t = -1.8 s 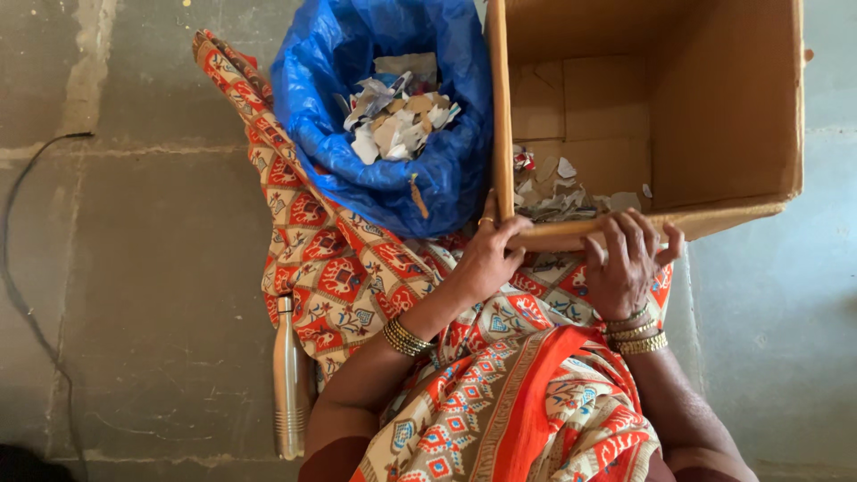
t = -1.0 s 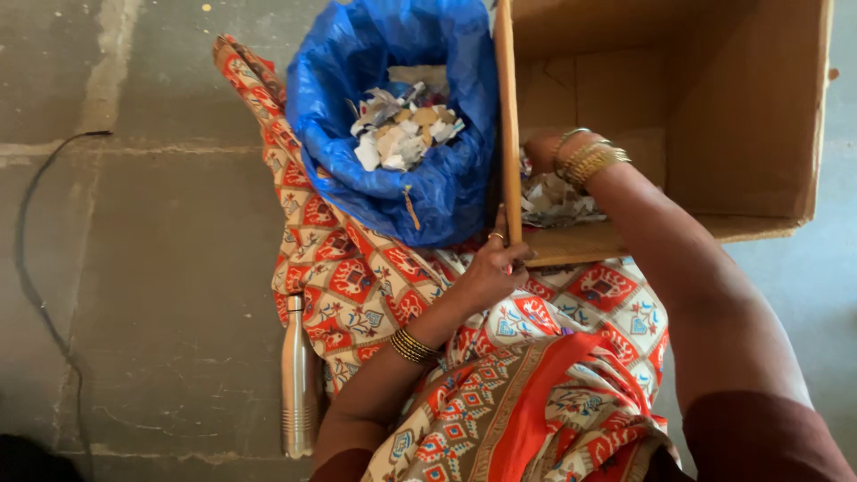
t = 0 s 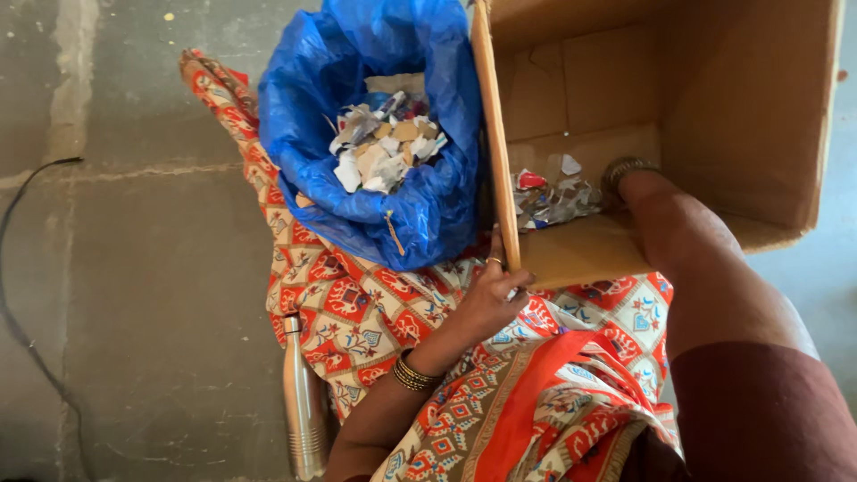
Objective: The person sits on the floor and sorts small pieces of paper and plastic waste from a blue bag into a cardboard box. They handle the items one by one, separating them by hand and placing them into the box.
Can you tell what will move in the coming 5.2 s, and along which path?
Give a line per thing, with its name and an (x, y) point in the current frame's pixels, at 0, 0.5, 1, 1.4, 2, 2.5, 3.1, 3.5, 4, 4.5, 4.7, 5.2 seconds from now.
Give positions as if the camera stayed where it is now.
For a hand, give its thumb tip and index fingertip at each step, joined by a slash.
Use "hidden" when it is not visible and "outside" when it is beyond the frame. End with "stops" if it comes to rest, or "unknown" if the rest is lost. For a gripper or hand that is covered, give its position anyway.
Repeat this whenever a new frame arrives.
cardboard box: (653, 120) (659, 129) (663, 125) (662, 125) (637, 133) (641, 123) (583, 155) (592, 150) (626, 117) (627, 130) stops
bunch of paper and plastic scraps: (556, 199) (541, 197) (527, 191) (527, 200) (542, 216) (548, 217) (555, 219) (561, 220) (579, 179) (570, 188) (568, 189) (580, 188)
left hand: (527, 293)/(535, 278) (525, 294)/(532, 279) (524, 291)/(532, 277) (521, 288)/(531, 276) (520, 289)/(525, 279) (525, 289)/(529, 266) (530, 283)/(538, 264) (530, 282)/(534, 256) (532, 233)/(535, 209) (417, 221)/(403, 230) (412, 217)/(403, 224) (407, 182)/(384, 160)
right hand: (614, 202)/(621, 194) (550, 164)/(573, 152) (501, 212)/(497, 175) (494, 224)/(501, 203) (526, 215)/(511, 200) (516, 217)/(505, 205) (523, 209)/(515, 200) (527, 200)/(520, 192) (577, 156)/(567, 141) (566, 181)/(554, 165) (568, 184)/(557, 166) (572, 171)/(582, 150)

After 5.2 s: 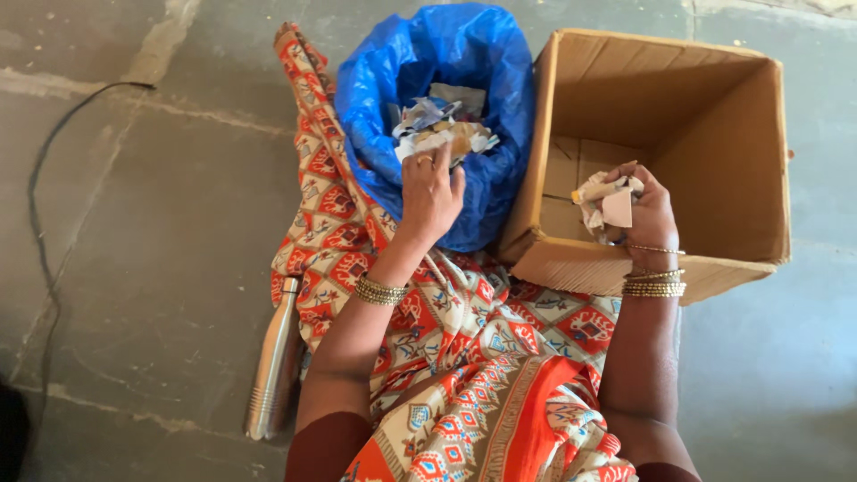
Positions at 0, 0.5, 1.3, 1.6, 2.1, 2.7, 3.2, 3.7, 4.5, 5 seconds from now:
bunch of paper and plastic scraps: (607, 205) (613, 200) (640, 181) (637, 182) (626, 195) (621, 194) (626, 190) (634, 189) (626, 191) (622, 199)
red and white card scrap: hidden hidden hidden hidden hidden (587, 167) (589, 171) (567, 164) (460, 156) (460, 156)
left hand: (462, 169)/(451, 144) (455, 200)/(457, 179) (559, 196)/(566, 176) (575, 181)/(590, 161) (586, 166)/(579, 168) (587, 159)/(576, 166) (583, 160)/(581, 172) (542, 162)/(551, 152) (484, 162)/(479, 131) (578, 166)/(573, 162)
right hand: (599, 196)/(610, 181) (606, 194)/(616, 178) (639, 172)/(659, 161) (642, 172)/(656, 160) (624, 184)/(637, 163) (646, 171)/(633, 165) (626, 178)/(642, 165) (662, 165)/(649, 167) (630, 177)/(635, 165) (619, 184)/(624, 171)

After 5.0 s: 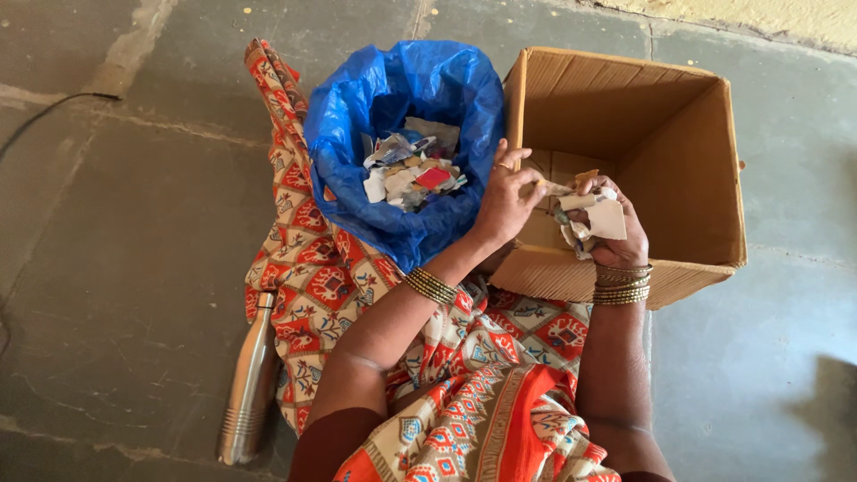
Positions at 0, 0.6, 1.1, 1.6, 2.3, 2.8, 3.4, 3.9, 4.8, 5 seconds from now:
white printed paper strip: (557, 189) (514, 164) hidden hidden hidden hidden hidden hidden hidden hidden
small off-white paper scrap: hidden (583, 199) (580, 192) (575, 198) (567, 194) (560, 183) (540, 254) (523, 318) stops
left hand: (545, 187)/(541, 183) (497, 170)/(500, 168) (487, 181)/(480, 164) (565, 205)/(549, 199) (561, 206)/(546, 196) (551, 197)/(539, 188) (545, 207)/(546, 204) (578, 246)/(568, 207) (523, 186)/(525, 180) (508, 180)/(513, 173)
right hand: (582, 203)/(587, 191) (590, 204)/(595, 189) (582, 202)/(591, 184) (596, 194)/(586, 185) (577, 203)/(579, 176) (582, 201)/(583, 183) (570, 206)/(573, 192) (576, 197)/(573, 191) (555, 216)/(564, 194) (557, 214)/(566, 194)

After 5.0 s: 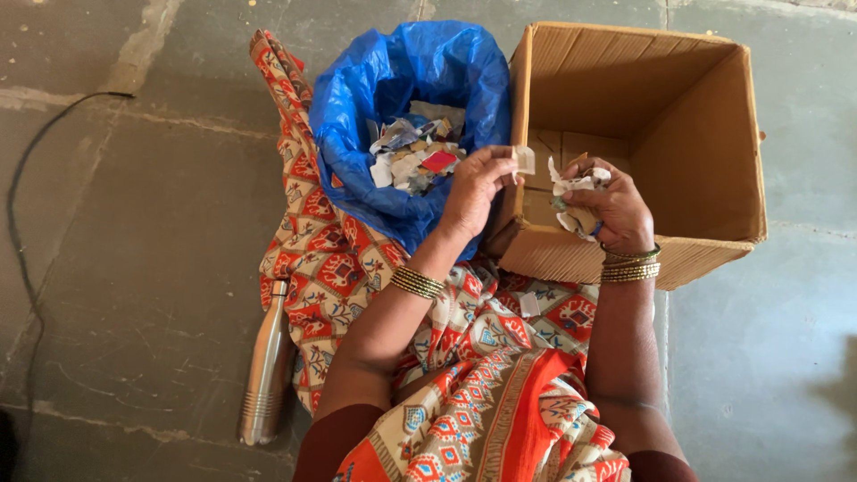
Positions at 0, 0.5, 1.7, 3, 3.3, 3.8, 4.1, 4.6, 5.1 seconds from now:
pale green wrapper strip: hidden (566, 196) (562, 195) (562, 201) (562, 198) (534, 179) (503, 153) hidden hidden
left hand: (512, 162)/(517, 155) (544, 207)/(542, 187) (534, 191)/(539, 182) (511, 197)/(511, 163) (562, 230)/(566, 221) (515, 191)/(521, 183) (482, 171)/(485, 165) (555, 227)/(549, 205) (581, 217)/(587, 201)
right hand: (564, 195)/(573, 174) (576, 181)/(580, 166) (574, 177)/(581, 165) (572, 175)/(579, 164) (572, 177)/(579, 165) (577, 178)/(582, 165) (578, 179)/(584, 167) (583, 172)/(586, 162) (583, 168)/(581, 164)

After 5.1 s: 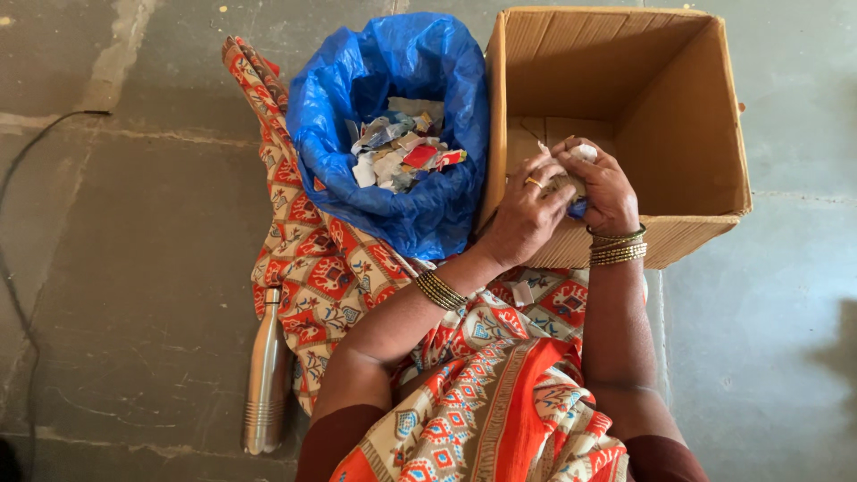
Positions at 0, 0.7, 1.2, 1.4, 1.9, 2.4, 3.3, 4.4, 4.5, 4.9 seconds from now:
tan cardboard scrap: hidden (543, 156) (484, 144) (454, 136) (421, 132) (433, 150) (433, 150) hidden hidden hidden
brown cardboard piece: hidden (569, 181) (569, 189) (568, 189) (569, 190) (567, 189) hidden (424, 157) stops
left hand: (565, 203)/(570, 187) (525, 163)/(527, 149) (465, 152)/(466, 136) (446, 149)/(442, 133) (444, 152)/(440, 140) (536, 182)/(524, 165) (565, 186)/(562, 179) (502, 190)/(487, 156) (523, 199)/(514, 166) (558, 203)/(557, 173)
right hand: (566, 153)/(563, 150) (569, 151)/(566, 147) (560, 161)/(561, 153) (557, 163)/(558, 153) (557, 167)/(559, 157) (556, 162)/(559, 152) (564, 150)/(559, 146) (597, 144)/(592, 143) (592, 143)/(585, 142) (580, 141)/(576, 141)

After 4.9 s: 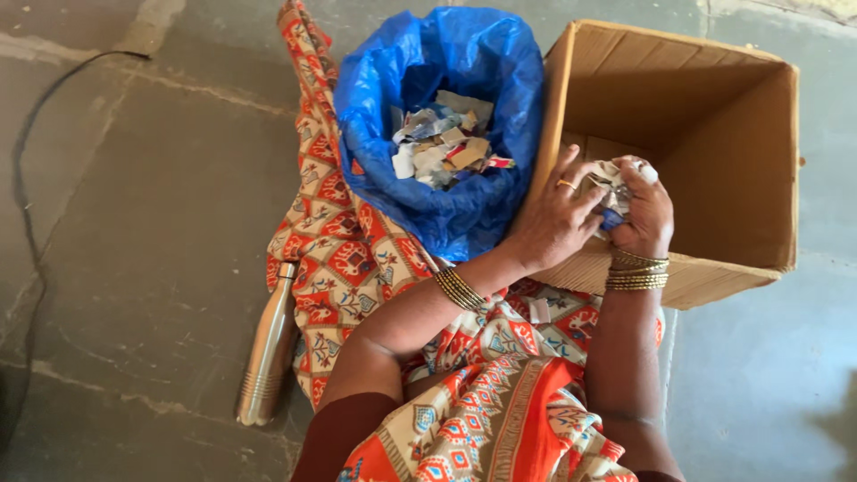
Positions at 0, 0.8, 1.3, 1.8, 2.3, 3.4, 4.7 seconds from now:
small off-white paper scrap: (540, 311) (540, 311) (540, 311) (540, 311) (540, 311) (561, 291) hidden
blue and white wrapper scrap: (611, 218) (547, 145) hidden hidden hidden hidden hidden
small white wrapper scrap: hidden hidden hidden (571, 172) (486, 121) (495, 135) hidden
left hand: (601, 221)/(606, 191) (540, 155)/(545, 159) (561, 182)/(551, 158) (565, 171)/(564, 164) (489, 130)/(466, 106) (567, 284)/(567, 289) (576, 185)/(585, 171)
right hand: (630, 162)/(626, 162) (616, 163)/(613, 165) (617, 159)/(609, 162) (614, 161)/(607, 165) (617, 145)/(612, 150) (625, 160)/(622, 162) (623, 159)/(611, 163)

